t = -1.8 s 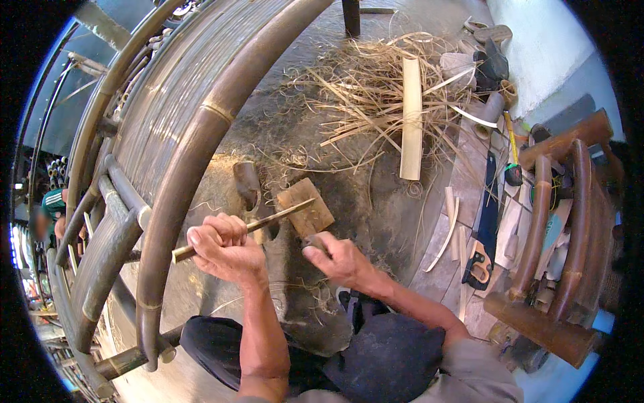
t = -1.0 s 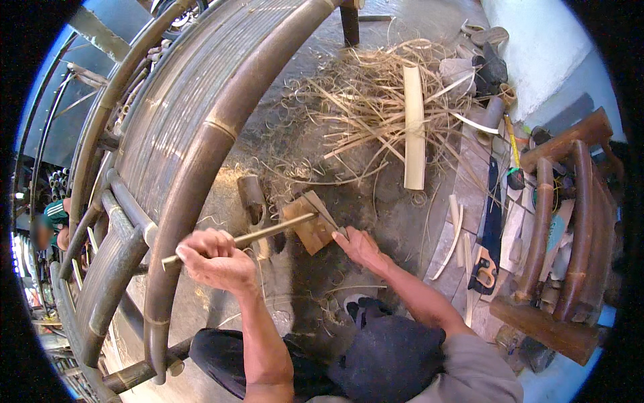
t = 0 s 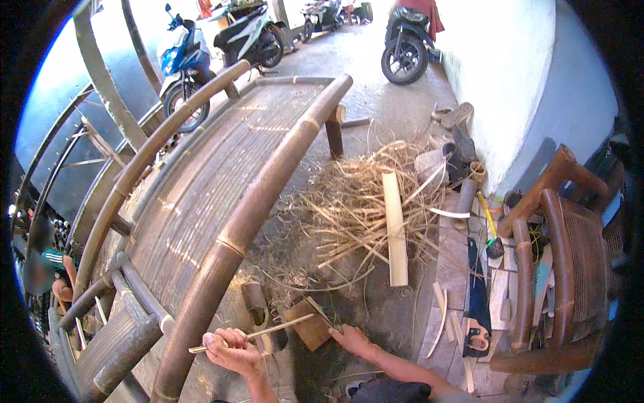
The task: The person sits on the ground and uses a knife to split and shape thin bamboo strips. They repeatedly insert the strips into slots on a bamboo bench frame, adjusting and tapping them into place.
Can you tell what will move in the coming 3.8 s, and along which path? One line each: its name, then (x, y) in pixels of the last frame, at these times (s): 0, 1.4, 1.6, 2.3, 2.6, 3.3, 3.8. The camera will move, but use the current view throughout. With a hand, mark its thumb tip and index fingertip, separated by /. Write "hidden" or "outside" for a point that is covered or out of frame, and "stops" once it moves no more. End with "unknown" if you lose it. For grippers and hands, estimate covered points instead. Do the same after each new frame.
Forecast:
long knife with wooden handle: (323, 315) (374, 299) (375, 296) (372, 296) (371, 290) (365, 298) (349, 322)
thin bamboo slat: (257, 333) (359, 294) (360, 293) (360, 295) (360, 284) (360, 265) (326, 320)
left hand: (207, 333)/(222, 347) (363, 302)/(358, 287) (365, 302)/(360, 287) (363, 304)/(360, 289) (313, 271)/(305, 234) (358, 248)/(359, 240) (299, 308)/(310, 328)
right hand: (327, 332)/(339, 333) (390, 310)/(383, 337) (393, 308)/(385, 338) (387, 313)/(366, 311) (385, 308)/(368, 293) (372, 309)/(364, 306) (348, 336)/(354, 314)

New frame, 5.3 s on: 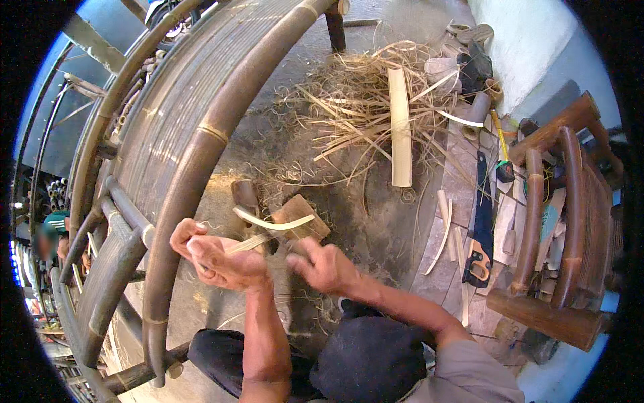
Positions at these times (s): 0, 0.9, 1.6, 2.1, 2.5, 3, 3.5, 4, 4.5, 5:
long knife with wooden handle: (287, 242) (295, 239) (256, 263) (316, 238) (322, 244) (255, 236) (316, 231) (244, 232) (273, 236) (325, 240)
thin bamboo slat: (247, 245) (241, 240) (249, 239) (239, 244) (236, 227) (237, 238) (229, 233) (246, 233) (226, 233) (215, 239)
left hand: (188, 246)/(207, 234) (172, 250)/(186, 238) (168, 251)/(184, 239) (163, 261)/(175, 240) (167, 230)/(180, 218) (169, 251)/(201, 249) (162, 244)/(190, 242) (178, 243)/(209, 242) (147, 242)/(178, 247) (154, 234)/(180, 238)
right hand: (295, 260)/(306, 251) (308, 253)/(318, 246) (287, 288)/(292, 274) (317, 250)/(328, 249) (328, 255)/(340, 256) (288, 274)/(299, 267) (325, 248)/(335, 251) (277, 264)/(290, 264) (294, 259)/(307, 252) (331, 247)/(339, 242)

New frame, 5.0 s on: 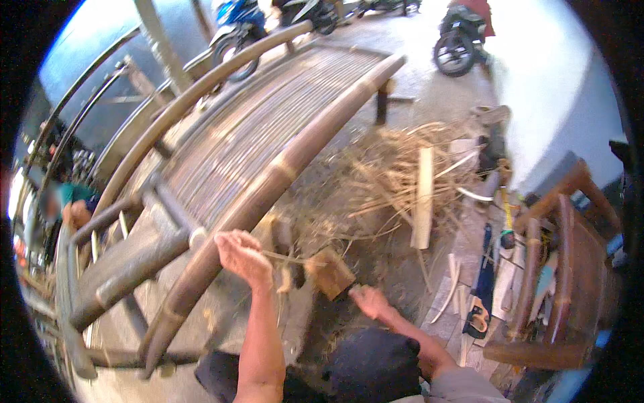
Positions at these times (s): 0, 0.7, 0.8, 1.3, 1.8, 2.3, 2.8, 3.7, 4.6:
long knife with wooden handle: (345, 286) (336, 229) (322, 236) (339, 220) (354, 205) (319, 259) (350, 235) (324, 206) (243, 180)
thin bamboo slat: (270, 255) (334, 237) (328, 243) (305, 283) (334, 256) (328, 252) (346, 273) (273, 228) (102, 267)
left hand: (216, 235)/(235, 247) (335, 234)/(339, 240) (334, 240)/(336, 250) (301, 310)/(306, 302) (328, 286)/(335, 276) (327, 266)/(326, 276) (331, 300)/(334, 293) (255, 250)/(228, 225) (102, 268)/(100, 267)
right hand: (351, 292)/(356, 290) (369, 246)/(380, 236) (359, 250)/(370, 240) (422, 197)/(430, 201) (375, 226)/(387, 223) (352, 275)/(357, 266) (384, 247)/(394, 244) (342, 235)/(356, 227) (258, 195)/(267, 180)

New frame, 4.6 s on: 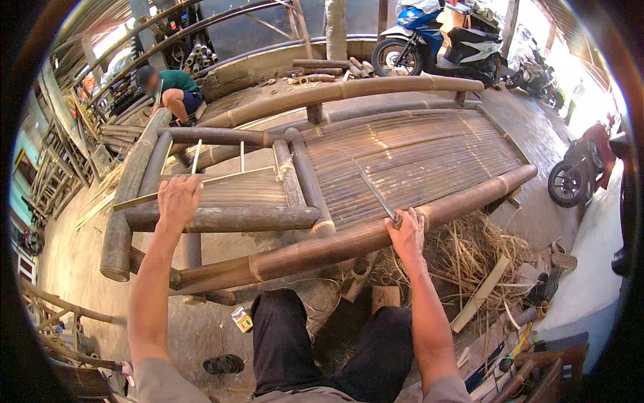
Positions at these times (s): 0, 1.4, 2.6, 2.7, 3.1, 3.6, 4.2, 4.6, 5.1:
long knife with wooden handle: (380, 198) hidden (383, 212) (377, 215) (358, 198) (357, 199) (370, 198) (361, 200) (361, 200)
thin bamboo slat: (199, 184) (227, 187) (222, 177) (223, 176) (226, 175) (223, 173) (219, 169) (227, 162) (223, 160)
left hand: (198, 185)/(196, 182) (204, 203)/(200, 194) (215, 169)/(205, 172) (213, 176)/(207, 175) (212, 171)/(207, 170) (226, 174)/(220, 172) (195, 161)/(185, 165) (210, 148)/(201, 153) (213, 146)/(201, 156)
right hand: (386, 221)/(398, 212) (384, 233)/(389, 217) (379, 220)/(389, 217) (373, 221)/(384, 216) (368, 222)/(378, 219) (369, 220)/(382, 218) (378, 214)/(392, 207) (275, 179)/(285, 161) (231, 165)/(238, 157)

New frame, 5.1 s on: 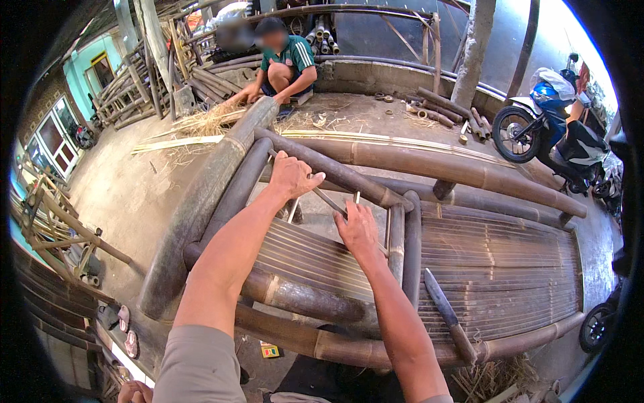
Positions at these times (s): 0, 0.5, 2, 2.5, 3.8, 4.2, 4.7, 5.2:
long knife with wooden handle: (449, 315) (449, 315) (449, 315) (449, 315) (466, 319) (473, 327) outside outside
thin bamboo slat: (328, 200) (326, 202) (323, 229) (325, 233) hidden hidden hidden hidden
left hand: (322, 178)/(303, 180) (322, 179)/(304, 185) (301, 219)/(274, 213) (299, 216)/(267, 214) (386, 315)/(385, 284) (382, 307)/(381, 278) (384, 298)/(378, 271) (381, 297)/(377, 272)
right hand: (337, 214)/(348, 205) (334, 214)/(345, 214) (358, 243)/(364, 247) (413, 242)/(399, 233) (452, 323)/(470, 317) (457, 329)/(472, 326) outside outside

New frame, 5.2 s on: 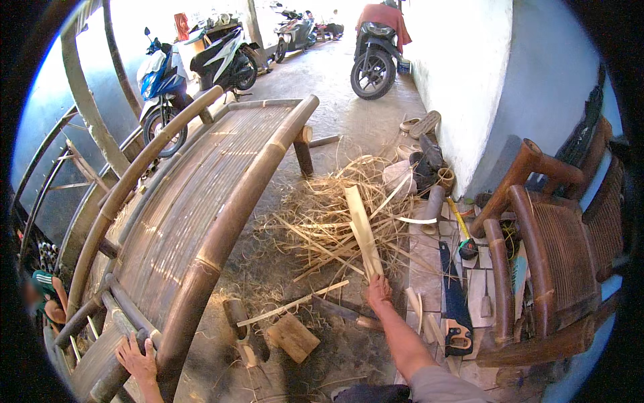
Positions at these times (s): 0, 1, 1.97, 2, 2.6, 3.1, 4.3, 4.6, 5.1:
long knife with wooden handle: (347, 313) (347, 313) (374, 299) (377, 301) (391, 292) (372, 321) (372, 323) (372, 332) (368, 330)
wide split bamboo section: (363, 235) (273, 311) (232, 302) (231, 299) (252, 298) (281, 311) (257, 314) (249, 307) (273, 306)
narrow pale bamboo strip: (293, 303) (400, 305) (394, 318) stops
left hand: (147, 342)/(130, 335) (275, 293)/(288, 295) (248, 305)/(249, 296) (248, 302)/(247, 292) (252, 293)/(248, 282) (245, 304)/(238, 291) (204, 311)/(203, 298) (213, 298)/(215, 286) (225, 301)/(219, 288)
right hand: (367, 287)/(376, 275) (351, 345)/(353, 342) (381, 320)/(374, 321) (383, 321)/(376, 322) (395, 321)/(404, 320) (374, 344)/(383, 345) (368, 351)/(380, 348) (373, 349)/(378, 346) (366, 354)/(371, 357)

